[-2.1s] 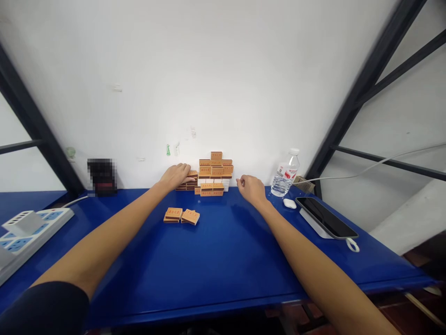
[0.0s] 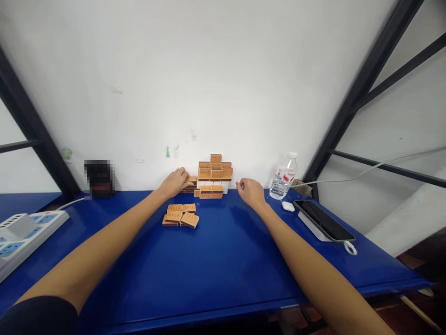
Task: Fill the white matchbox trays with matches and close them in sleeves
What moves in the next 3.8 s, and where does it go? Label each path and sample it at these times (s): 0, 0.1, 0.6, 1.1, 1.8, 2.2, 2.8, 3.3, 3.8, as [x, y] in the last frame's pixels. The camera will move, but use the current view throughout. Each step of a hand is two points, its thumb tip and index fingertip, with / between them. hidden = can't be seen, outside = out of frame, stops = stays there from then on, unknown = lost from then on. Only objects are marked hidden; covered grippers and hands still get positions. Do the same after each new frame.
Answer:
orange matchbox sleeve: [190, 220] [190, 220] [190, 220] [190, 220] [195, 217] [195, 209] [192, 206] [193, 208] [210, 201]
bunch of orange matchboxes: [190, 180] [189, 179] [188, 186] [177, 205] hidden hidden hidden hidden hidden
white tray with matches: hidden hidden hidden hidden hidden hidden hidden [182, 212] [195, 207]
left hand: [193, 183]/[189, 179] [192, 184]/[189, 179] [193, 193]/[188, 185] [191, 202]/[184, 199] [193, 223]/[197, 208] [193, 219]/[194, 206] [191, 212]/[188, 203] [195, 216]/[190, 205] [194, 215]/[190, 204]
right hand: [239, 183]/[240, 187] [238, 183]/[240, 187] [238, 183]/[240, 188] [234, 184]/[237, 190] [201, 223]/[204, 215] [201, 216]/[203, 210] [198, 204]/[201, 206] [196, 208]/[198, 212] [213, 197]/[216, 201]

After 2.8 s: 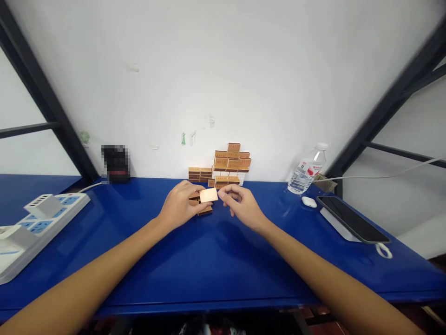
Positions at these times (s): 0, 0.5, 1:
orange matchbox sleeve: [208, 195] [210, 197] [227, 191]
white tray with matches: hidden [199, 201] [212, 196]
right hand: [218, 193]/[219, 195] [216, 198]/[216, 201] [232, 187]/[233, 192]

